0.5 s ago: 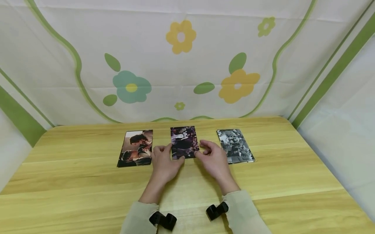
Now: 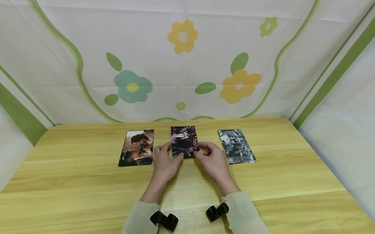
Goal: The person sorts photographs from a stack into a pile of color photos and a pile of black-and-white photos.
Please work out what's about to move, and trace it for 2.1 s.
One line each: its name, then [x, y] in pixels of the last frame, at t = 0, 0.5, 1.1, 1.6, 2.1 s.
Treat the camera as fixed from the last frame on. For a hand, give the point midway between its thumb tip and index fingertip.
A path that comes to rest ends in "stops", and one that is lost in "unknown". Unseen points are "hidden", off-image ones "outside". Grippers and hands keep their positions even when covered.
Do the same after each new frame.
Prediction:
dark purple color photo: [185, 142] [184, 142] [178, 138] [153, 139] [137, 144]
left hand: [177, 149] [174, 149] [166, 144] [136, 144] [120, 147]
right hand: [196, 149] [195, 148] [191, 147] [164, 150] [146, 154]

